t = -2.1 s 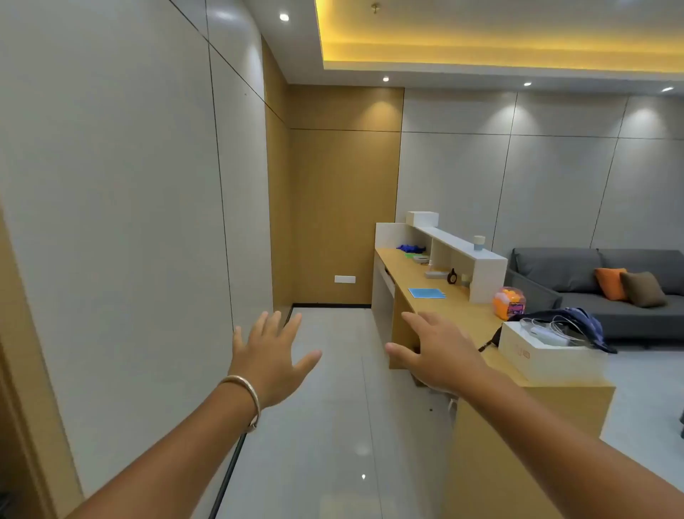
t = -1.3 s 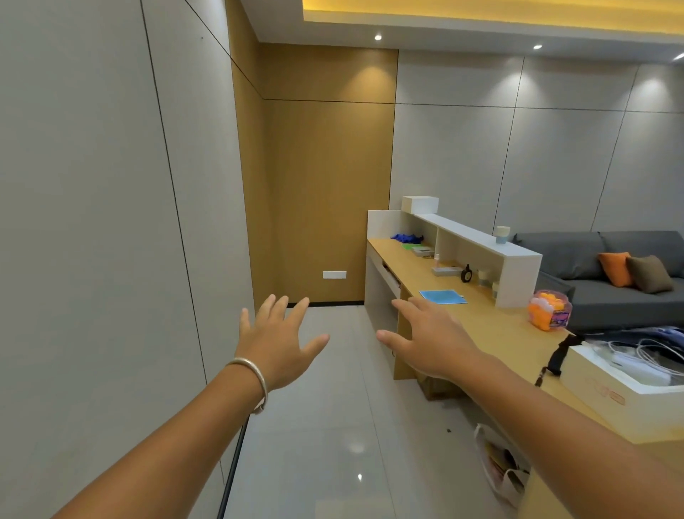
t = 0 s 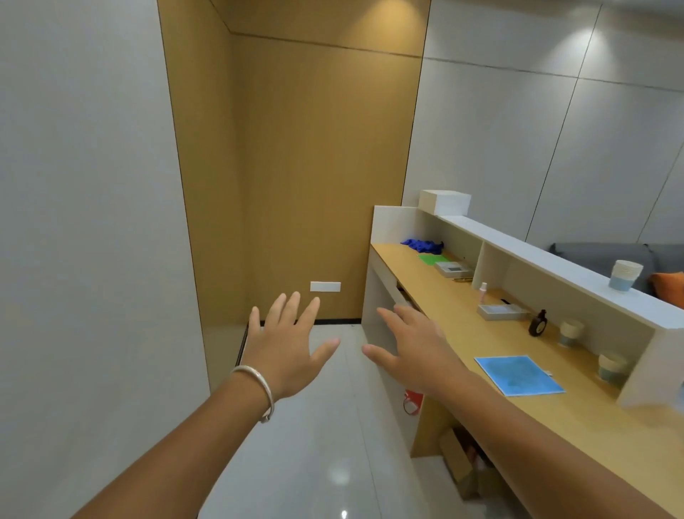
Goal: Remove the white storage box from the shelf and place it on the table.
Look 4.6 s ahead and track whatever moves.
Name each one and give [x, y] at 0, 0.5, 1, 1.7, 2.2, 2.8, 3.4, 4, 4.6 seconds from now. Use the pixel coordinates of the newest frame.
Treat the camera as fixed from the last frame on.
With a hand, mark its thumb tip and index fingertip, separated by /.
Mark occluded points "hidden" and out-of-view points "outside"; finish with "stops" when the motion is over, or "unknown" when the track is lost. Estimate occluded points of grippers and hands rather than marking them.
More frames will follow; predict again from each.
left hand: [334, 335]/[316, 293] [322, 281]/[310, 261] [331, 233]/[321, 220] [317, 206]/[311, 197] [324, 198]/[319, 191] [350, 193]/[349, 187] [393, 197]/[399, 193] [413, 199]/[418, 188] [432, 200]/[435, 196]
right hand: [362, 342]/[378, 302] [337, 287]/[348, 268] [344, 235]/[351, 222] [329, 209]/[336, 201] [334, 200]/[339, 193] [356, 195]/[363, 191] [399, 203]/[411, 200] [412, 217]/[424, 216] [421, 219]/[434, 219]

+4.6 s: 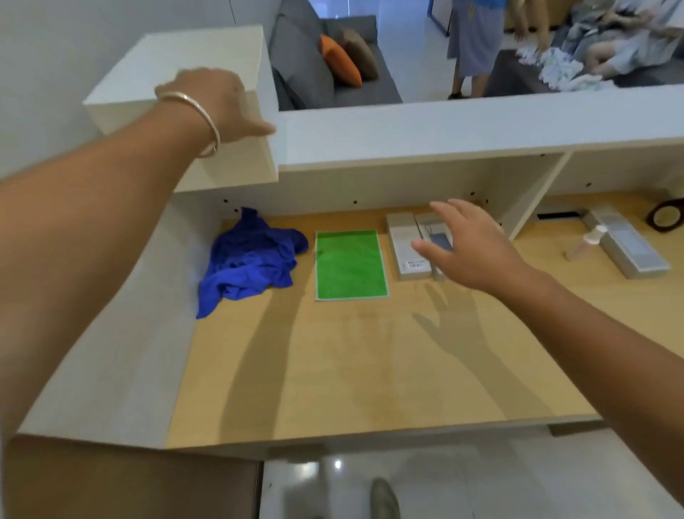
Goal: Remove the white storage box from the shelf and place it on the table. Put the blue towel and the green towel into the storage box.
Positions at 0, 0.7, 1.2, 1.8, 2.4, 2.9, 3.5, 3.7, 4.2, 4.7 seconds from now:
white storage box: [187, 102] [250, 157] [348, 283] [355, 367] [351, 361] [358, 361] stops
dark blue towel: [250, 260] [250, 260] [250, 260] [250, 260] [250, 260] [250, 260] [259, 248] [260, 253] [269, 256] [313, 275]
left hand: [273, 121]/[226, 92] [215, 175]/[179, 193] [266, 355]/[243, 355] [292, 435]/[268, 439] [277, 383]/[255, 340] [256, 348]/[241, 316] [268, 273]/[254, 237] [270, 279]/[256, 244] [251, 252]/[252, 252] [289, 277]/[292, 270]
right hand: [413, 238]/[433, 197] [414, 220]/[429, 185] [443, 317]/[444, 259] [424, 418]/[432, 364] [416, 369]/[428, 322] [407, 337]/[421, 295] [342, 253]/[356, 229] [344, 253]/[356, 230] [352, 254]/[362, 225] [349, 290]/[332, 229]

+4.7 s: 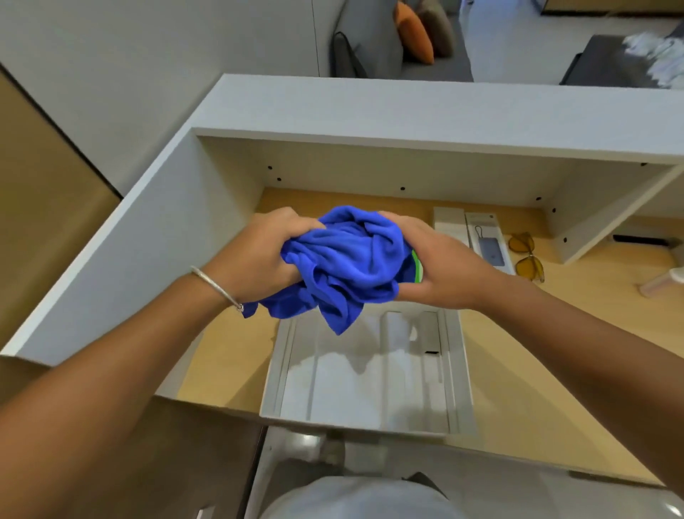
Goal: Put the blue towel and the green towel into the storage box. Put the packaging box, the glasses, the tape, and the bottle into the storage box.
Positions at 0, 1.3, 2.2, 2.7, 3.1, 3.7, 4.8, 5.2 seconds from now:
white storage box: [366, 369] [366, 369] [366, 369] [366, 369] [366, 369] [366, 369] [610, 384] [615, 385]
dark blue towel: [342, 262] [611, 376] stops
green towel: [417, 266] [386, 253] [383, 247] [344, 345] [340, 351] [562, 390] stops
left hand: [315, 261]/[319, 254] [366, 255]/[371, 215] [348, 244]/[346, 252] [319, 352]/[326, 331] [339, 375]/[330, 324] [333, 338]/[337, 299] [518, 346]/[506, 302] [487, 280]/[453, 250]
right hand: [377, 287]/[371, 216] [438, 269]/[447, 239] [438, 271]/[451, 236] [429, 291]/[435, 250] [438, 320]/[442, 274] [472, 347]/[480, 292] outside [679, 320]/[676, 274]

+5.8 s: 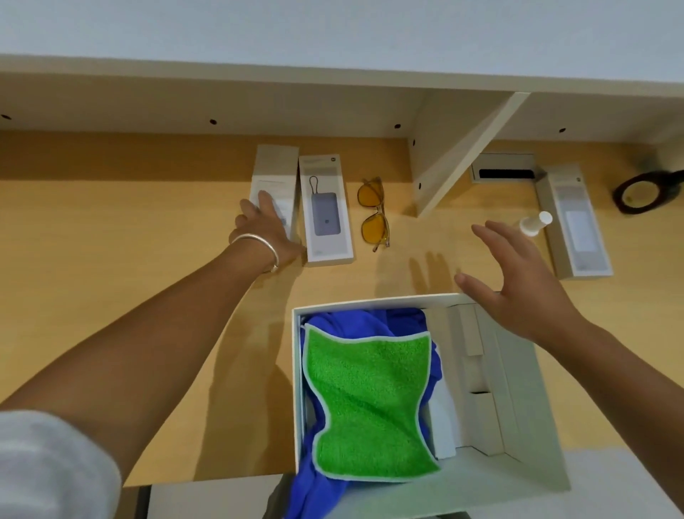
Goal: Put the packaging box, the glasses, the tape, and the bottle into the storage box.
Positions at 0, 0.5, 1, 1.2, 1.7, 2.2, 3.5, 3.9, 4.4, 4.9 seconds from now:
white packaging box with barcode: [274, 187] [262, 201] [374, 388] [373, 404] [346, 382] [352, 395] stops
power bank box with dark blue picture: [326, 209] [326, 209] [326, 209] [326, 209] [326, 209] [326, 209] [404, 367] [420, 399] [415, 393] [415, 393]
left hand: [299, 252]/[265, 194] [271, 267]/[234, 218] [401, 494]/[366, 401] [414, 485]/[377, 416] [389, 434]/[347, 405] [338, 243]/[289, 206] [447, 473]/[410, 377] [476, 458]/[427, 404] [379, 392]/[362, 342] [308, 325]/[305, 288]
right hand: [459, 276]/[475, 225] [484, 299]/[502, 238] [545, 378]/[553, 298] [552, 403]/[555, 323] [550, 395]/[551, 321] [489, 318]/[500, 257] [570, 309]/[569, 274] [552, 330]/[553, 284] [441, 275]/[449, 232] [355, 230]/[378, 224]

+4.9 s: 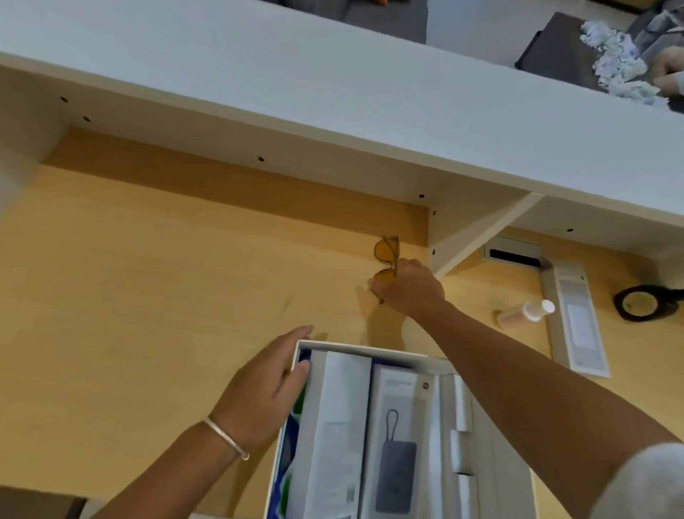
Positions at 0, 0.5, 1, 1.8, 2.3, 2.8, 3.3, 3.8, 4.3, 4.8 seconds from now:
white storage box: [398, 439] [398, 439] [398, 439] [398, 439] [398, 439] [398, 439] [403, 466] outside outside outside
yellow-tinted glasses: [387, 262] [389, 258] [495, 334] [477, 397] [439, 362] [425, 386] outside stops
left hand: [310, 360]/[314, 324] [309, 361]/[312, 327] [332, 435]/[334, 378] [355, 518]/[341, 439] [316, 498]/[290, 416] [309, 470]/[305, 416] [289, 467]/[309, 410] outside/[553, 498] outside/[682, 499] [573, 359]/[527, 300]
right hand: [369, 280]/[391, 279] [392, 285]/[403, 271] [543, 418]/[553, 374] outside/[549, 510] [443, 445]/[466, 427] [465, 464]/[475, 404] outside/[526, 468] outside outside outside

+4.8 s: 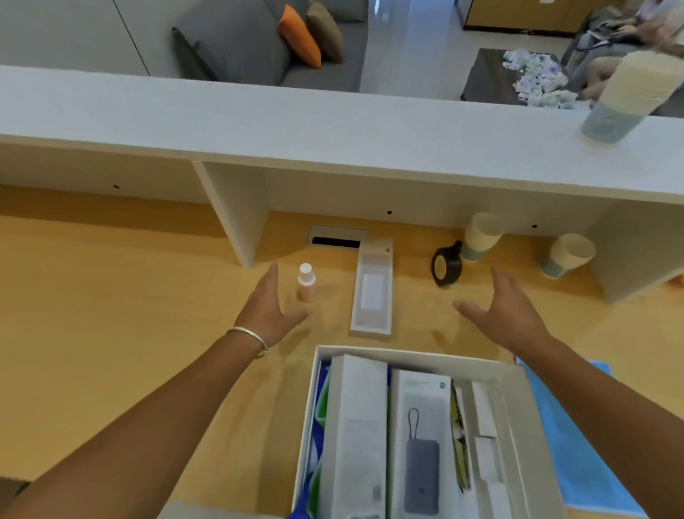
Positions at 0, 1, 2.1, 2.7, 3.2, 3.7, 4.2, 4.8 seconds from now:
white packaging box with pale picture: [373, 288] [373, 288] [373, 288] [373, 288] [373, 288] [373, 288] [369, 255] [370, 435]
black tape dispenser: [447, 265] [468, 282] [481, 397] [468, 409] [462, 411] stops
small pink bottle with white cap: [307, 282] [325, 288] outside outside stops
left hand: [311, 309]/[273, 263] [341, 309]/[338, 282] outside outside/[460, 489] [353, 373]/[329, 330] [406, 303]/[351, 261] [387, 292]/[359, 238] [410, 515]/[358, 415]
right hand: [455, 302]/[493, 266] [470, 291]/[481, 294] [487, 419]/[496, 411] [483, 434]/[499, 408] [548, 383]/[555, 334] [486, 294]/[513, 261] [489, 300]/[515, 268] [566, 405]/[581, 353]

